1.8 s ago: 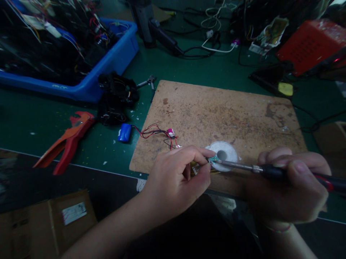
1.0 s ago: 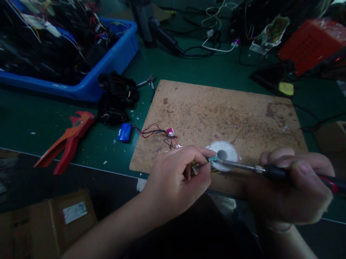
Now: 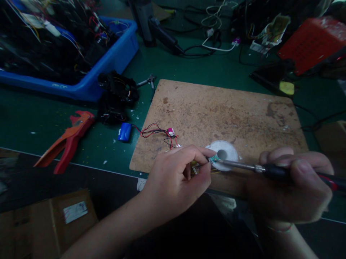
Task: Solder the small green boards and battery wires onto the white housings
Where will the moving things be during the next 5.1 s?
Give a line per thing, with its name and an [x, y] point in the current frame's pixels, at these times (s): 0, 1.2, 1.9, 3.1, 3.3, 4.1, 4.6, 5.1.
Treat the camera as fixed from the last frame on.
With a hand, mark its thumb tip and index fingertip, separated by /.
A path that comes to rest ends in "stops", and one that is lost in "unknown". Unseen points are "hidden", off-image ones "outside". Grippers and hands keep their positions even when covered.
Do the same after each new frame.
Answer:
black and red soldering iron: [285, 174] hidden [262, 152] [259, 159] [258, 160] [262, 162] [263, 164] [265, 161]
small green circuit board: [214, 158] [214, 158] [212, 158] [211, 162] [211, 162] [213, 165] [213, 166] [213, 163]
left hand: [207, 168]/[206, 172] [207, 167]/[206, 172] [200, 169]/[204, 170] [193, 192]/[196, 193] [194, 194]/[199, 191] [187, 172]/[184, 168] [182, 165]/[181, 164] [201, 164]/[203, 166]

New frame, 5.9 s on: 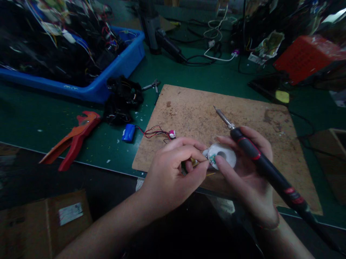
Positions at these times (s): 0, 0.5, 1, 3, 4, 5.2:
black and red soldering iron: [257, 157] [263, 156] [299, 167] hidden [263, 161] [271, 175]
small green circuit board: [213, 158] [213, 159] [214, 158] [214, 158] [213, 159] [184, 145]
white housing with green and gold insert: [189, 165] [189, 165] [189, 165] [189, 165] [189, 165] [176, 167]
left hand: [204, 162]/[207, 168] [206, 166]/[206, 171] [206, 165]/[206, 170] [205, 164]/[207, 167] [171, 174]/[176, 166] [171, 177]/[172, 184]
right hand: [216, 162]/[242, 130] [217, 162]/[250, 128] outside/[288, 159] unknown

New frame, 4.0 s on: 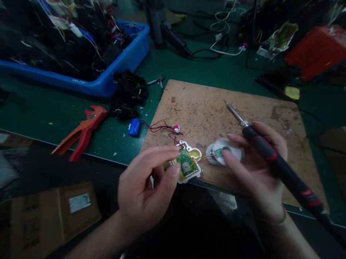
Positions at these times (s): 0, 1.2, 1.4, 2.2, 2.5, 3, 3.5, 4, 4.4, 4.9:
black and red soldering iron: [270, 156] [278, 170] [272, 172] [270, 175] [270, 175] [269, 175] [269, 175] [277, 171] [297, 164] [309, 172]
small green circuit board: [219, 153] [190, 139] stops
white housing with green and gold insert: [185, 163] [176, 164] [175, 163] [175, 162] [174, 162] [175, 163] [175, 163] [175, 164] [173, 169] [183, 168]
left hand: [176, 167]/[181, 159] [177, 169]/[178, 176] [177, 169]/[178, 179] [182, 170]/[181, 180] [182, 171]/[181, 181] [181, 172]/[180, 180] [181, 171]/[180, 179] [184, 176]/[182, 185] [137, 162]/[156, 148] [191, 153]/[193, 154]
right hand: [221, 157]/[255, 125] [293, 162]/[263, 161] [283, 164]/[257, 166] [281, 168]/[252, 169] [282, 169]/[253, 169] [279, 169]/[250, 168] [282, 171]/[250, 169] [307, 175]/[268, 164] [326, 164]/[294, 146] [321, 160]/[303, 148]

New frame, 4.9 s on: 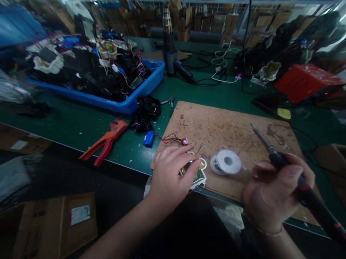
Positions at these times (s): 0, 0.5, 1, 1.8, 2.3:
black and red soldering iron: [292, 176] [289, 170] [266, 166] [264, 165] [263, 165]
small green circuit board: [202, 145] [221, 160] [223, 164] stops
white housing with green and gold insert: [193, 172] [195, 166] [199, 165] [197, 165] [199, 168]
left hand: [199, 160]/[200, 161] [213, 173]/[219, 174] [210, 173]/[219, 166] [202, 164]/[207, 164] [215, 164]/[215, 166]
right hand: [297, 166]/[287, 158] [253, 161]/[276, 147] [226, 168]/[249, 143] [225, 168]/[246, 143] [225, 168]/[246, 143]

